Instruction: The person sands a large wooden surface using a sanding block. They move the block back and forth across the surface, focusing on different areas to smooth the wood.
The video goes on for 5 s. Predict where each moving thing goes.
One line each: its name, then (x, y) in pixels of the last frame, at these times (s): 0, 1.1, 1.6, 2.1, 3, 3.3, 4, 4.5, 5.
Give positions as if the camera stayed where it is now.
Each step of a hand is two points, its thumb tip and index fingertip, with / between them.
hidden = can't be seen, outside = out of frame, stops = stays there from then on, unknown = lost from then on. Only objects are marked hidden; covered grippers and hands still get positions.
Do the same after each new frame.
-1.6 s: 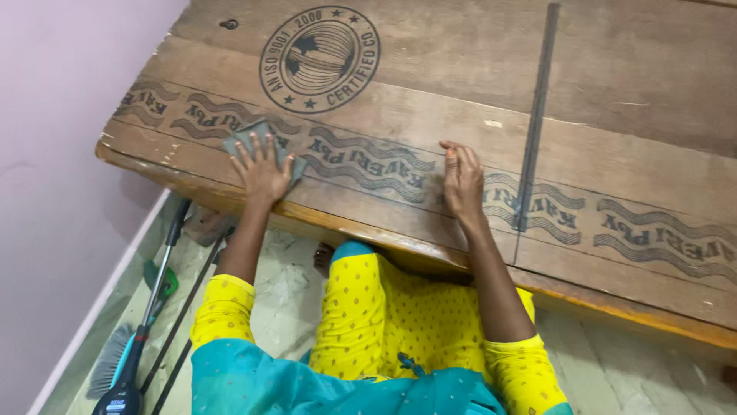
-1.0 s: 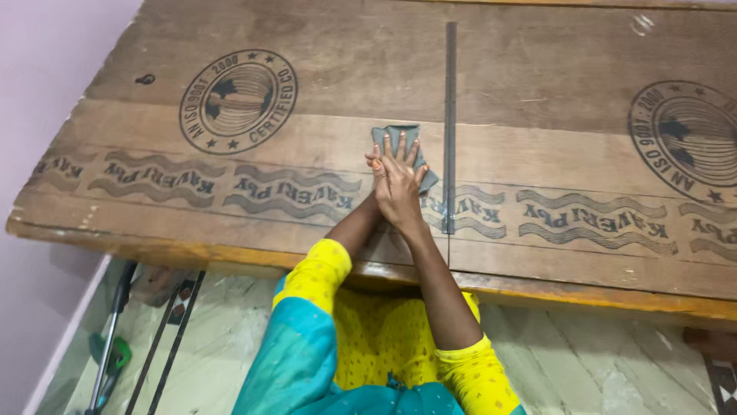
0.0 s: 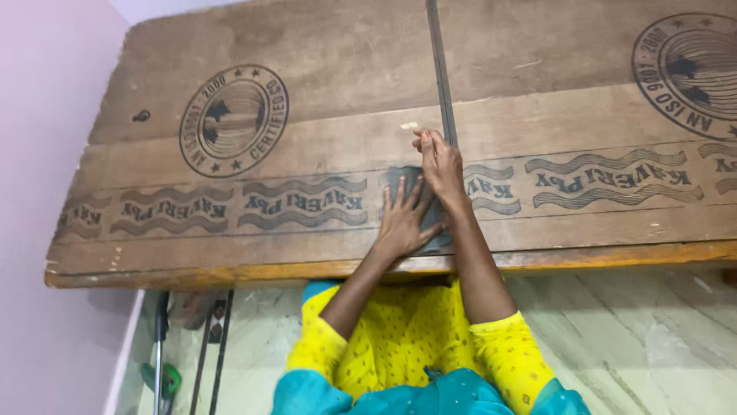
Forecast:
grey sandpaper sheet: (415, 205) (370, 201) (370, 201) (362, 204) (507, 206) (512, 189) (442, 84) (652, 96) (698, 167)
left hand: (440, 225)/(428, 187) (201, 130)/outside unknown
right hand: (424, 133)/(416, 130) (373, 151)/(372, 149) (376, 148)/(376, 147) (364, 173)/(364, 165) (510, 229)/(523, 238) (506, 206)/(529, 184) (433, 92)/(440, 76) (631, 88)/(655, 81) (679, 148)/(717, 143)

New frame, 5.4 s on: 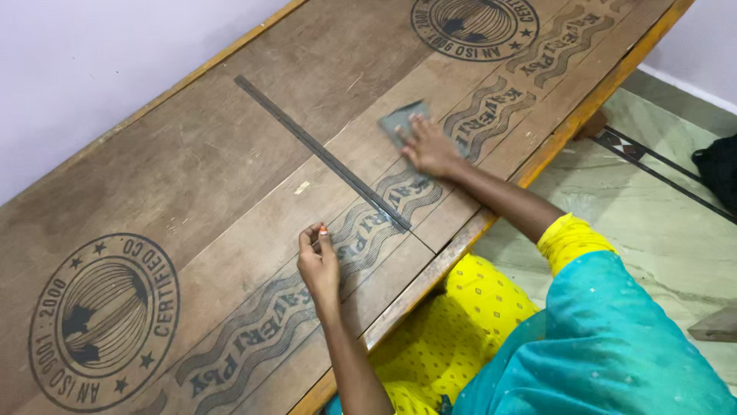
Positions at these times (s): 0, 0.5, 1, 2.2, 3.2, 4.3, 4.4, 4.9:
grey sandpaper sheet: (419, 136) (466, 179) (589, 71) (402, 60) (174, 305) (308, 185) (334, 208) (332, 209)
left hand: (321, 230)/(320, 227) (323, 227)/(320, 223) (305, 231)/(303, 228) (301, 228)/(297, 226) (365, 224)/(343, 206) (318, 228)/(292, 223) (301, 225)/(280, 225) (278, 236)/(274, 226)
right hand: (401, 148)/(397, 124) (452, 194)/(453, 164) (562, 70)/(579, 50) (372, 73)/(385, 48) (181, 335)/(150, 329) (296, 214)/(283, 192) (325, 245)/(307, 221) (320, 230)/(302, 214)

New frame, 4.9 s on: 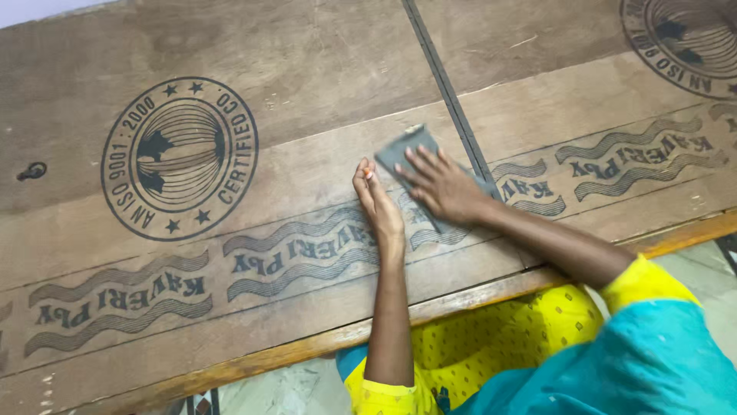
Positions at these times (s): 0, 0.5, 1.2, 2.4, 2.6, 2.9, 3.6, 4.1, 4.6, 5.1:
grey sandpaper sheet: (426, 173) (420, 107) (420, 213) (424, 202) (424, 232) (439, 283) (445, 289) (413, 208) (402, 183) (410, 212)
left hand: (368, 175)/(366, 160) (361, 175)/(364, 161) (412, 206)/(414, 190) (419, 227)/(412, 206) (424, 249)/(415, 230) (439, 300)/(425, 279) (452, 318)/(427, 294) (417, 230)/(400, 210) (399, 204)/(396, 175) (419, 232)/(412, 204)
right hand: (411, 191)/(399, 164) (395, 115)/(392, 91) (435, 208)/(427, 200) (430, 225)/(425, 196) (434, 256)/(428, 227) (447, 308)/(442, 279) (454, 313)/(446, 286) (420, 230)/(414, 201) (411, 196)/(409, 169) (421, 226)/(418, 196)

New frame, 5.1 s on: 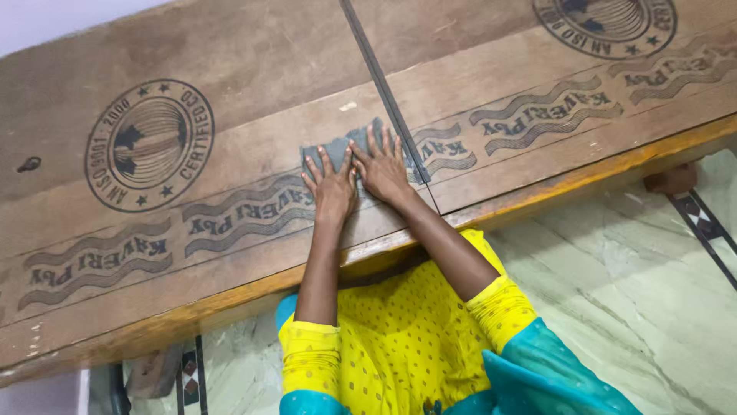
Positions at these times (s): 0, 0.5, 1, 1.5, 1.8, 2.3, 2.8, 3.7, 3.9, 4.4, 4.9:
grey sandpaper sheet: (346, 154) (366, 198) (372, 211) (352, 170) (345, 150) (347, 157) (373, 196) (352, 166) (362, 168) (391, 183) (485, 142)
left hand: (354, 171)/(348, 149) (375, 219)/(367, 194) (379, 235)/(370, 208) (357, 187)/(350, 164) (352, 164)/(345, 144) (354, 171)/(345, 151) (373, 219)/(367, 191) (359, 186)/(354, 159) (368, 193)/(363, 165) (397, 209)/(394, 183) (405, 189)/(407, 163)
right hand: (355, 165)/(351, 141) (376, 213)/(371, 187) (380, 229)/(376, 199) (359, 181)/(356, 157) (353, 163)/(350, 140) (353, 168)/(351, 143) (378, 211)/(374, 181) (361, 181)/(359, 155) (365, 193)/(369, 159) (398, 207)/(397, 179) (493, 161)/(513, 142)

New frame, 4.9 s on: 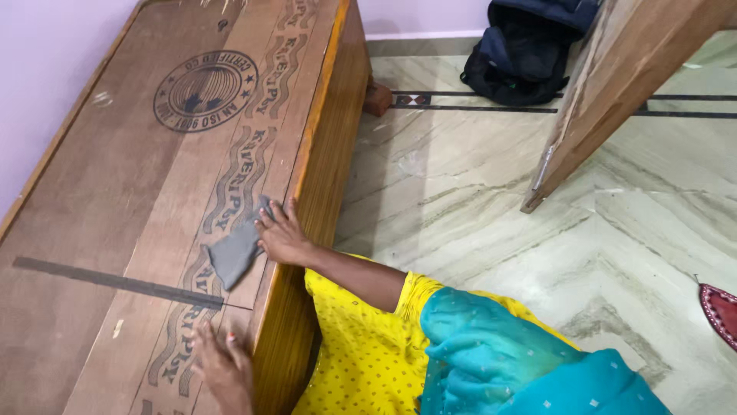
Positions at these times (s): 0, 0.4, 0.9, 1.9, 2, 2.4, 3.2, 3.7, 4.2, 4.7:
grey sandpaper sheet: (240, 246) (241, 272) (243, 293) (233, 374) (234, 357) (259, 216) (204, 350) outside (198, 389) outside
left hand: (229, 337)/(208, 322) (200, 361)/(183, 355) (199, 375)/(189, 366) (205, 379)/(190, 372) (204, 380)/(188, 375) (206, 375)/(197, 368) (183, 398)/(165, 394) outside (225, 370)/(207, 367) outside
right hand: (260, 247)/(257, 224) (241, 309)/(240, 300) (246, 309)/(255, 296) (244, 385)/(226, 377) (246, 356)/(231, 348) (288, 203)/(275, 192) (229, 355)/(219, 340) (217, 375)/(207, 365) (213, 359)/(204, 359) (197, 390)/(189, 393)

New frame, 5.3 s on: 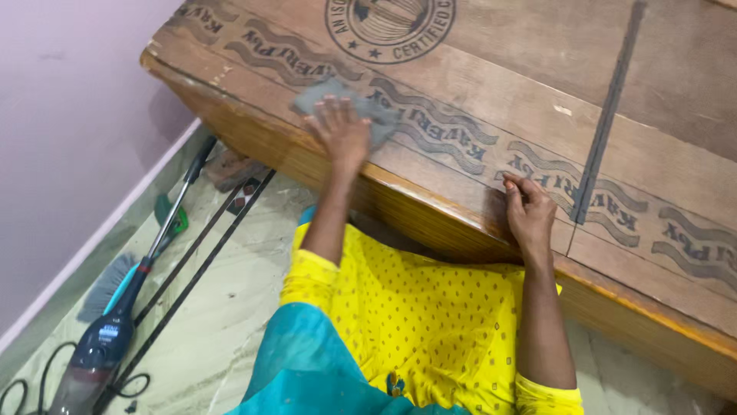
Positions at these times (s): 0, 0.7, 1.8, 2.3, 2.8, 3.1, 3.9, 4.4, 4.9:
grey sandpaper sheet: (344, 112) (507, 140) (425, 98) (532, 175) (418, 119) (310, 84) (529, 194) (462, 213) (570, 250)
left hand: (369, 119)/(343, 96) (522, 158)/(522, 126) (445, 109)/(429, 84) (540, 198)/(548, 166) (430, 135)/(422, 104) (332, 94)/(306, 72) (539, 195)/(545, 174) (513, 164)/(514, 157) (502, 169)/(504, 159)
right hand: (512, 183)/(510, 174) (548, 187)/(547, 179) (551, 191)/(551, 184) (584, 201)/(583, 192) (551, 191)/(550, 183) (549, 191)/(549, 183) (563, 203)/(562, 196) (454, 218)/(464, 197) (552, 277)/(568, 250)

